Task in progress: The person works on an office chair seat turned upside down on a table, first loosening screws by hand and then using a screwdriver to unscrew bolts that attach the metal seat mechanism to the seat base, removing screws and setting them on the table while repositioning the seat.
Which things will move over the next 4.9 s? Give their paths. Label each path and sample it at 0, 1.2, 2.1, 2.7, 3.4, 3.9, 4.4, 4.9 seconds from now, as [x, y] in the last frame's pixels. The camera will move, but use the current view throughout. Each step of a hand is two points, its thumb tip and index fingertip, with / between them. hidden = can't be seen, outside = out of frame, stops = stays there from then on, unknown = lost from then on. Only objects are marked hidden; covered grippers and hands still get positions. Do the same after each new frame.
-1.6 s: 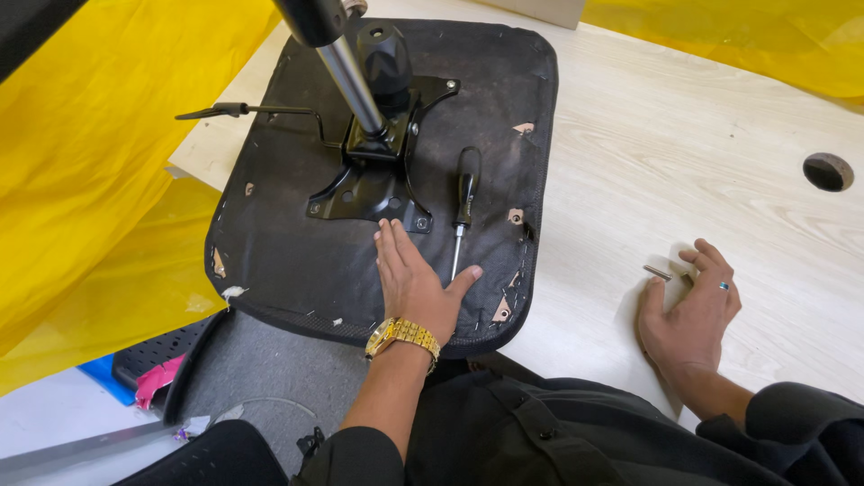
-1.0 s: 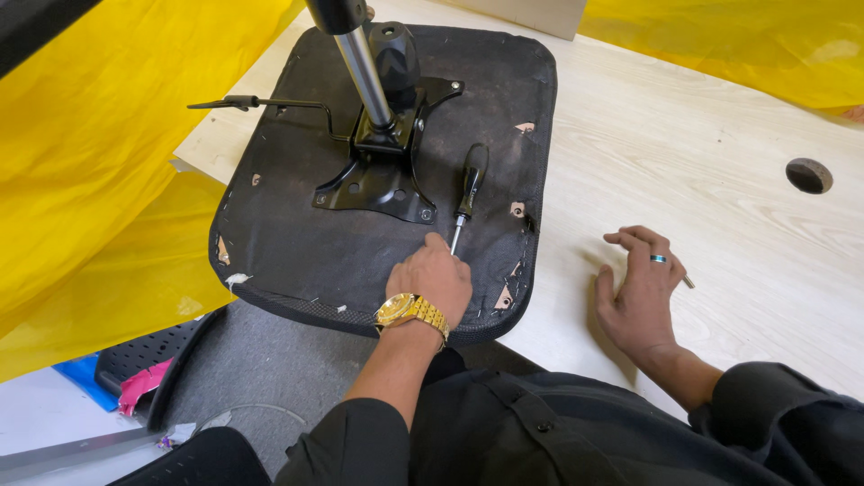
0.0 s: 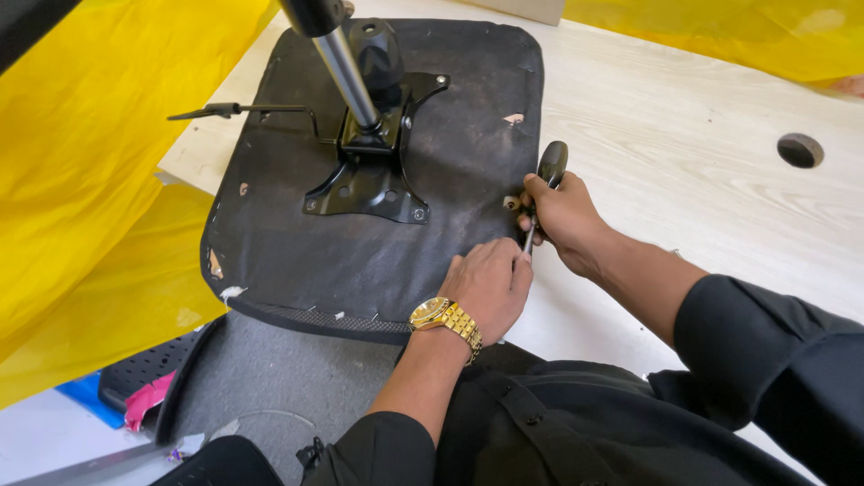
black office chair seat with metal mechanism: [375, 175] [389, 166] [383, 173] [390, 173] [384, 192] [390, 199] [383, 199] [382, 196]
black-handled screwdriver: [539, 209] [557, 221] [544, 229] [552, 172] [530, 153] [555, 149] [554, 129] [564, 110]
left hand: [528, 260]/[517, 272] [545, 273]/[490, 177] [517, 297]/[478, 195] [522, 254]/[468, 192] [384, 249]/[329, 226] [397, 245]/[330, 231] [417, 251]/[323, 223] [408, 237]/[340, 205]
right hand: [528, 176]/[526, 197] [507, 184]/[533, 202] [495, 205]/[539, 198] [519, 134]/[532, 146] [488, 114]/[501, 113] [508, 119]/[526, 107] [501, 116]/[516, 74] [506, 96]/[522, 57]

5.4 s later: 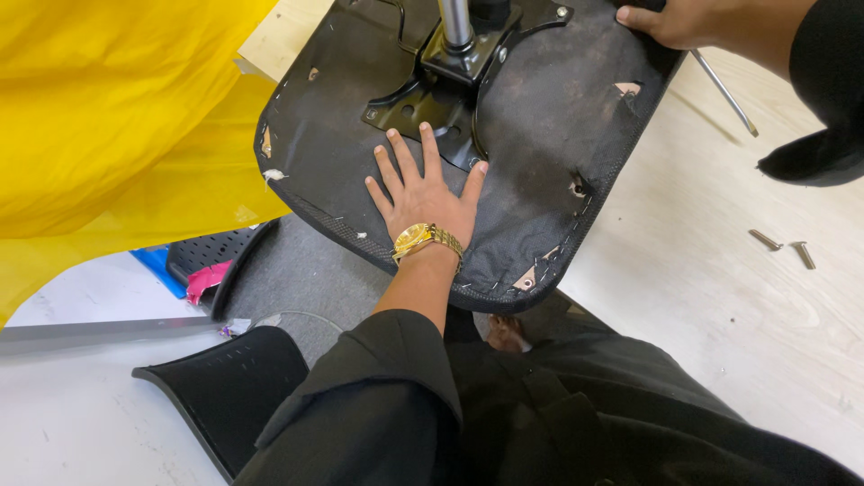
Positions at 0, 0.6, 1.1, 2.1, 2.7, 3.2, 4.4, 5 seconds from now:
black office chair seat with metal mechanism: [462, 111] [478, 107] [492, 99] [489, 96] [478, 102] [477, 109] [485, 116] [497, 111]
black-handled screwdriver: [683, 36] [699, 78] [716, 83] [707, 99] [690, 131] [689, 170] [667, 212] [657, 228]
left hand: [484, 166]/[421, 123] [455, 157]/[412, 121] [566, 255]/[491, 166] [501, 274]/[482, 162] [463, 272]/[460, 168] [433, 267]/[450, 184] [419, 263]/[427, 183] [415, 260]/[431, 173]
right hand: [622, 14]/[653, 6] [639, 58]/[669, 17] [671, 55]/[705, 24] [658, 82]/[708, 41] [650, 116]/[713, 63] [649, 151]/[708, 109] [632, 183]/[665, 110] [636, 197]/[706, 143]

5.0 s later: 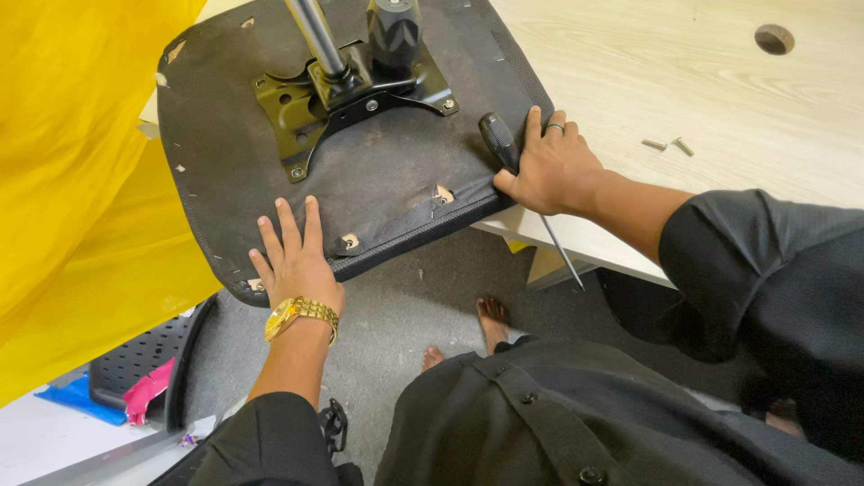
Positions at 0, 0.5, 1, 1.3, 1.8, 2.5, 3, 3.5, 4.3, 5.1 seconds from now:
black office chair seat with metal mechanism: [348, 124] [352, 121] [364, 119] [368, 117] [355, 133] [350, 120] [340, 119] stops
black-handled screwdriver: [529, 194] [532, 202] [534, 219] [532, 226] [543, 167] [480, 56] [492, 35] [474, 35] [476, 17] [479, 17]
left hand: [320, 286]/[310, 197] [322, 287]/[310, 197] [316, 278]/[309, 192] [309, 268]/[306, 184] [368, 239]/[354, 195] [442, 187]/[434, 147] [438, 192]/[427, 150] [440, 159]/[433, 131] [436, 148]/[433, 145] [440, 149]/[437, 143]
right hand: [502, 173]/[545, 113] [509, 179]/[549, 115] [513, 198]/[558, 134] [513, 210]/[561, 145] [522, 157]/[524, 158] [456, 68]/[474, 34] [489, 17]/outside [470, 31]/outside [471, 12]/outside [478, 13]/outside

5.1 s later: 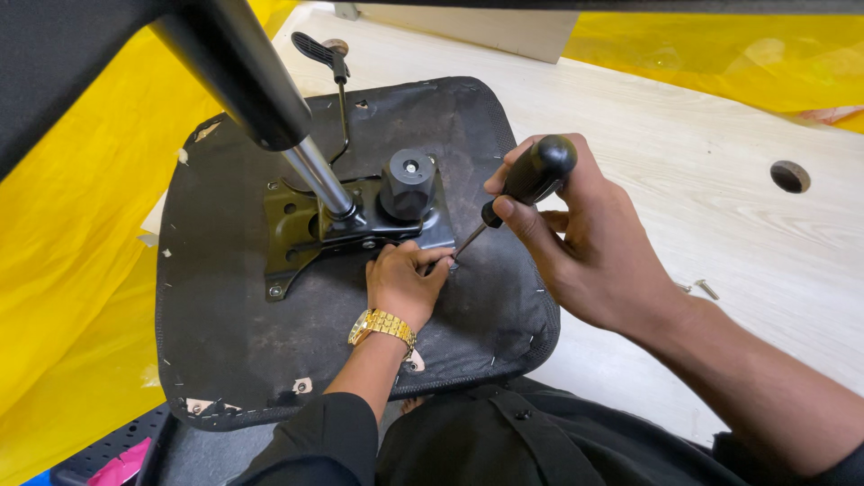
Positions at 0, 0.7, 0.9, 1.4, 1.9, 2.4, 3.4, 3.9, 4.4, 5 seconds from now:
black-handled screwdriver: [499, 209] [503, 207] [484, 213] [487, 203] [497, 195] [470, 212] [491, 227] [484, 231] [471, 226] [468, 202]
right hand: [499, 206]/[507, 163] [497, 199]/[511, 165] [469, 214]/[480, 174] [496, 212]/[492, 123] [473, 199]/[479, 141] [450, 230]/[447, 168] [488, 204]/[468, 168] [487, 192]/[466, 153] [474, 176]/[459, 152] [429, 195]/[423, 127]

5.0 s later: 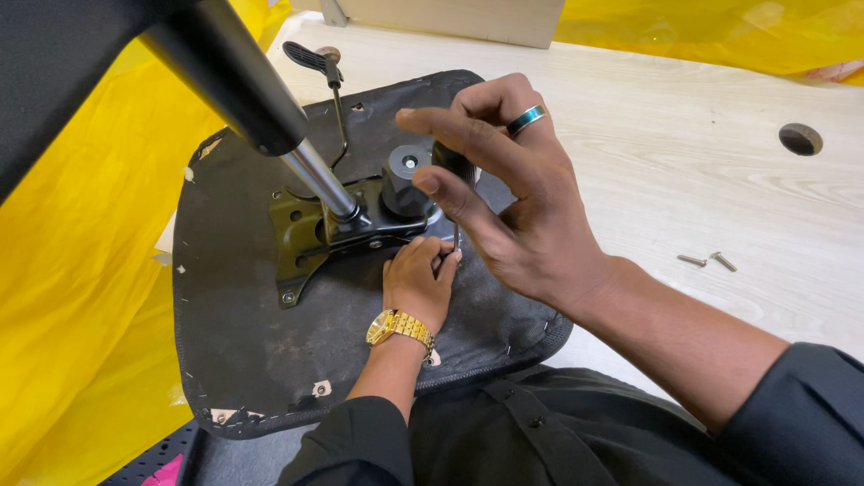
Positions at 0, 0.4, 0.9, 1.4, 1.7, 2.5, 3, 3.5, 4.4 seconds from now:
black-handled screwdriver: [455, 186] [461, 188] [442, 189] [459, 200] [444, 190] [448, 180] [460, 173] [480, 188] [462, 213]
silver mounting bolt: [456, 252] [465, 252] [469, 252] [474, 253] hidden hidden hidden [469, 251] [475, 259]
left hand: [460, 255]/[452, 257] [459, 258]/[447, 263] [457, 261]/[446, 263] [457, 261]/[446, 265] [447, 253]/[435, 261] [455, 259]/[444, 271] [465, 261]/[458, 259] stops
right hand: [418, 182]/[404, 116] [440, 177]/[418, 136] [414, 201]/[403, 161] [417, 181]/[399, 136] [410, 215]/[399, 148] [405, 193]/[408, 151] [416, 182]/[429, 118] [466, 156]/[461, 105] [438, 186]/[423, 167]

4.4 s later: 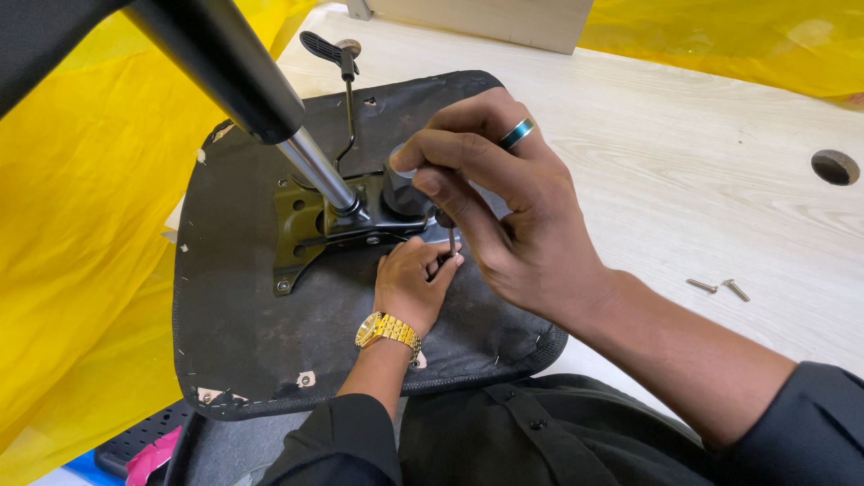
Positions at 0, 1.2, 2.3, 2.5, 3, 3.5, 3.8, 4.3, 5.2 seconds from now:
black-handled screwdriver: [443, 209] [430, 196] [417, 191] [419, 194] [433, 196] [438, 202] [438, 215] [426, 217] [436, 214]
left hand: [461, 262]/[453, 256] [450, 263]/[431, 275] [449, 262]/[439, 267] [451, 263]/[446, 259] [456, 262]/[449, 265] [459, 263]/[450, 253] [460, 261]/[453, 255] [454, 261]/[441, 268] [455, 260]/[452, 256]
right hand: [420, 180]/[407, 161] [407, 215]/[404, 173] [407, 194]/[392, 160] [401, 181]/[386, 156] [417, 172]/[394, 121] [423, 176]/[403, 137] [423, 192]/[409, 176] [412, 202]/[388, 180] [415, 180]/[402, 170]

